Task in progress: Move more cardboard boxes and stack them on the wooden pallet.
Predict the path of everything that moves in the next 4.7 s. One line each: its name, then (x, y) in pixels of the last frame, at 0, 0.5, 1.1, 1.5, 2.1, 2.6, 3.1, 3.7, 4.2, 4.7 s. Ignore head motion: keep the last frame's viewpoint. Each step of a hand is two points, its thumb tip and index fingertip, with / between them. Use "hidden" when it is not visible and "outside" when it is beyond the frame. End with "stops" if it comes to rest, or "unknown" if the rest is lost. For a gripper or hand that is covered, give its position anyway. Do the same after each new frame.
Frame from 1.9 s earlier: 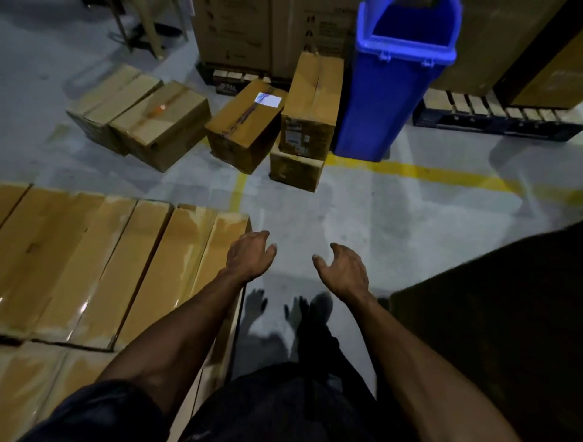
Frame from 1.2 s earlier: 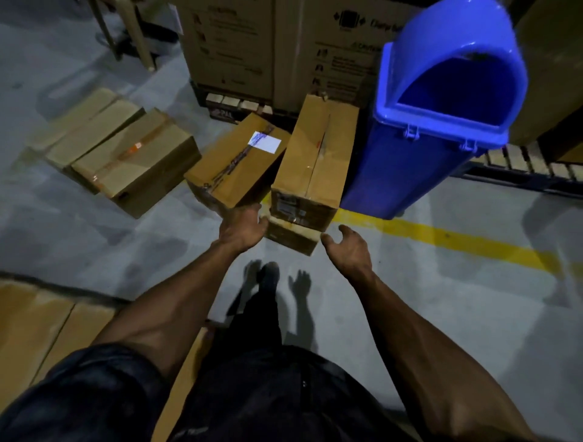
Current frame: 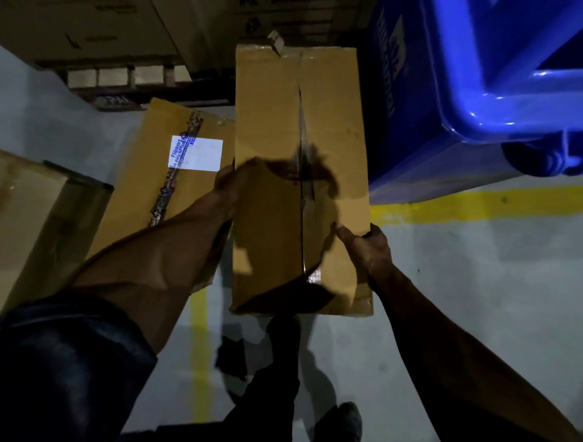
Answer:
brown cardboard box with split top seam: (301, 180) (296, 209) outside hidden hidden hidden hidden hidden hidden hidden
left hand: (257, 164)/(258, 174) (254, 207)/(250, 203) outside unknown
right hand: (333, 221)/(350, 227) (331, 245)/(348, 241) outside unknown

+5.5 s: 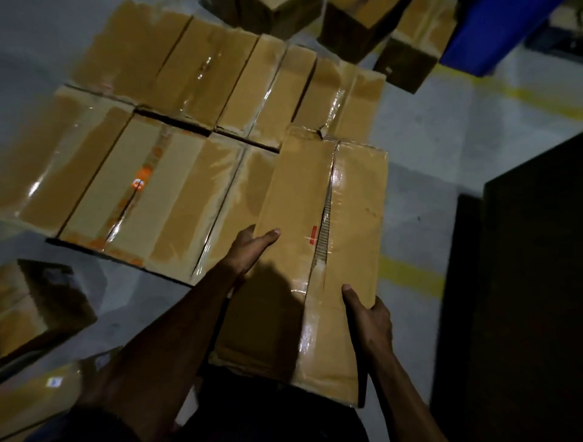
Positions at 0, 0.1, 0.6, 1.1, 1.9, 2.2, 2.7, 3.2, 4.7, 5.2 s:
brown cardboard box with split top seam: (310, 262) (307, 264) (300, 258) (298, 244) (299, 236) stops
left hand: (280, 228)/(269, 220) (281, 232)/(272, 226) (283, 239)/(263, 230) (283, 234)/(266, 220) (273, 249)/(262, 224) (260, 274)/(254, 247) (236, 291)/(246, 270) (235, 292)/(238, 284) (148, 256)/(164, 244) (152, 258)/(163, 239)
right hand: (349, 282)/(359, 288) (344, 282)/(354, 288) (325, 276)/(336, 280) (318, 268)/(327, 269) (313, 265)/(335, 261) (292, 289)/(316, 274) (283, 315)/(306, 285) (279, 314)/(304, 288) (158, 262)/(167, 239) (153, 266)/(167, 239)

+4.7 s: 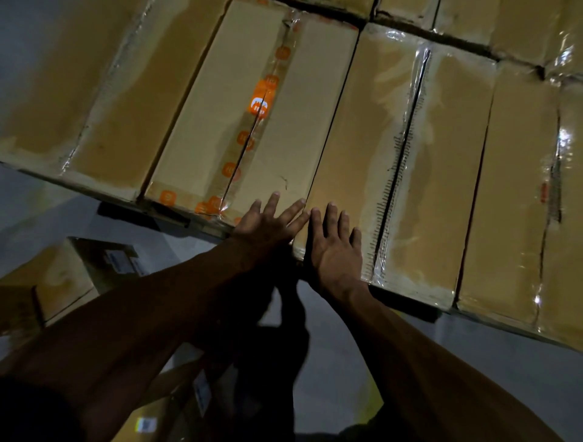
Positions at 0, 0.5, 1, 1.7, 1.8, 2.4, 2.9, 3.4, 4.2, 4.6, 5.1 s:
left hand: (292, 235)/(307, 214) (294, 238)/(308, 204) (298, 258)/(305, 209) outside outside outside outside outside outside outside outside
right hand: (306, 245)/(320, 204) (297, 251)/(319, 205) (302, 257)/(319, 219) outside outside outside outside outside outside outside outside

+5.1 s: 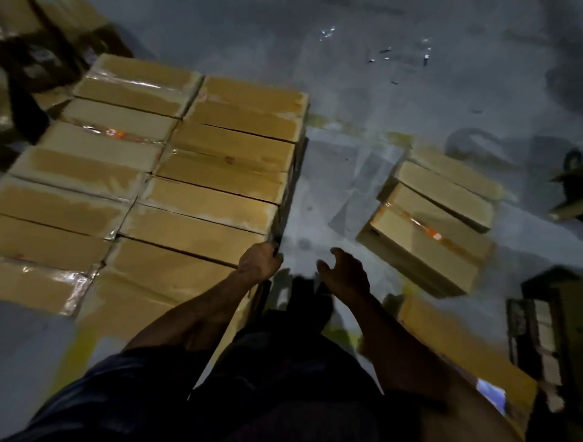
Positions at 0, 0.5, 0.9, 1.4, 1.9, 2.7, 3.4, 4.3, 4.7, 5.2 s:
left hand: (282, 255)/(276, 256) (270, 200)/(259, 202) (265, 205)/(253, 212) (258, 254)/(230, 246) (251, 276)/(239, 252) (275, 213)/(249, 207) (277, 198)/(254, 192) (280, 198)/(253, 193) (276, 206)/(256, 196) (276, 207)/(257, 196)
right hand: (318, 259)/(333, 248) (306, 180)/(307, 173) (301, 170)/(294, 164) (282, 201)/(260, 190) (278, 220)/(255, 208) (280, 200)/(259, 195) (276, 191)/(259, 186) (278, 202)/(258, 187) (277, 205)/(261, 194) (275, 208)/(261, 196)

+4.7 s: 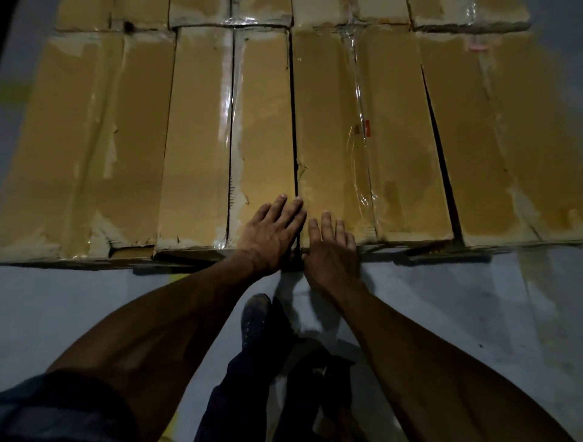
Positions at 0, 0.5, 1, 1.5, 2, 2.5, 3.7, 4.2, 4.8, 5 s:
left hand: (299, 248)/(304, 203) (298, 248)/(306, 204) (218, 258)/(215, 209) (159, 245)/(180, 213) (162, 251)/(176, 210) (191, 276)/(194, 276) (177, 377)/(167, 357) outside unknown
right hand: (303, 249)/(315, 212) (295, 248)/(311, 212) (293, 254)/(282, 202) (289, 239)/(284, 201) (286, 245)/(285, 202) (263, 254)/(283, 242) outside unknown

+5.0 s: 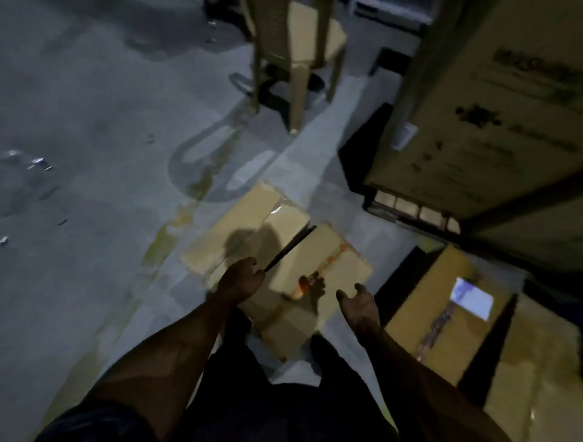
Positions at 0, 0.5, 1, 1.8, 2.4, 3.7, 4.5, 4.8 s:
tan cardboard box with orange logo tape: (305, 288) (305, 288) (308, 286) (321, 302) (331, 295) (118, 282) outside outside
left hand: (261, 271)/(253, 261) (292, 248)/(285, 255) (301, 261)/(297, 247) (315, 276)/(302, 272) (327, 262)/(313, 253) outside/(26, 300) outside outside
right hand: (338, 288)/(356, 286) (333, 302)/(350, 312) (320, 302)/(334, 319) (327, 323)/(332, 334) (358, 314)/(357, 330) (181, 255)/(228, 246) outside outside

